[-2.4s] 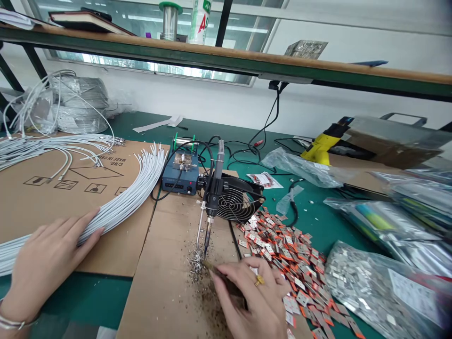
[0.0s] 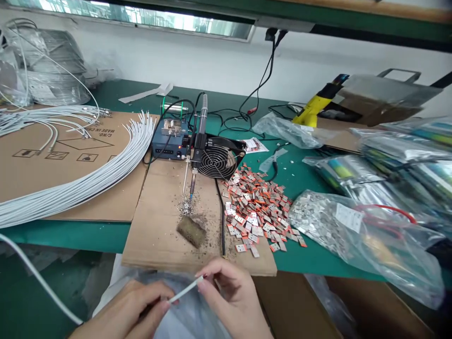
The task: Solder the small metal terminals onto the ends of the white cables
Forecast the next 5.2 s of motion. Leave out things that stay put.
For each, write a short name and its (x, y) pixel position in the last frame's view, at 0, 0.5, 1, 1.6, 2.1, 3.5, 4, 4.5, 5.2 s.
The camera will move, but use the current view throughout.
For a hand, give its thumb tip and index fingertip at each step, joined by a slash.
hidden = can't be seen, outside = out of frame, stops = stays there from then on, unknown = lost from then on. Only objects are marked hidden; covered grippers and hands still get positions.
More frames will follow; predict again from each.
single white cable: (46, 285) (58, 271) (56, 268) (60, 262) (58, 275) (73, 257) (103, 286) (132, 257) (132, 254)
small metal terminal with orange edge: hidden hidden hidden hidden hidden (228, 205) (196, 209) (195, 204) (196, 203)
left hand: (173, 305)/(175, 318) (185, 286)/(183, 299) (181, 295)/(181, 308) (183, 291)/(176, 316) (188, 290)/(181, 306) (151, 240)/(148, 239) (185, 206)/(185, 209) (188, 206)/(186, 209) (189, 205)/(187, 211)
right hand: (198, 279)/(195, 283) (194, 288)/(196, 293) (221, 269)/(218, 276) (186, 280)/(194, 297) (192, 282)/(191, 291) (230, 212)/(229, 211) (200, 209)/(197, 212) (190, 202)/(192, 206) (192, 202)/(193, 205)

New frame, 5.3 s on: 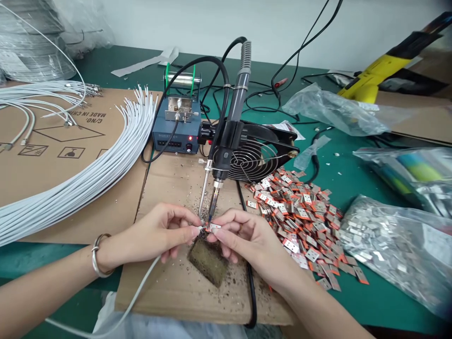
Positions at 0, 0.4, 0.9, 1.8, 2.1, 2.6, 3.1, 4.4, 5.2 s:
single white cable: (121, 319) (120, 320) (119, 322) (114, 325) (114, 324) (117, 322) (117, 325) (118, 324) (115, 329)

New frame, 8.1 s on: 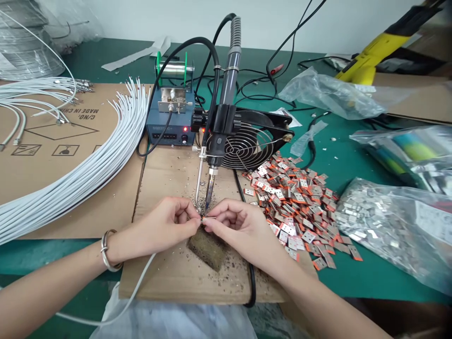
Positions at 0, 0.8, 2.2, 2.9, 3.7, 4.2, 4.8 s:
single white cable: (123, 312) (125, 311) (125, 313) (118, 323) (116, 321) (119, 318) (119, 317)
left hand: (200, 224)/(197, 228) (202, 223)/(198, 226) (204, 219)/(195, 226) (201, 229)/(194, 229) (198, 213)/(193, 221) stops

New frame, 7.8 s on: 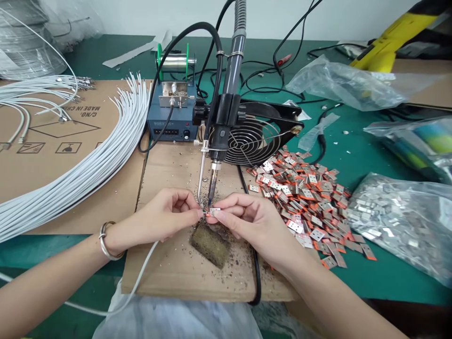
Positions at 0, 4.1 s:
left hand: (206, 213)/(196, 218) (129, 278)/(147, 260)

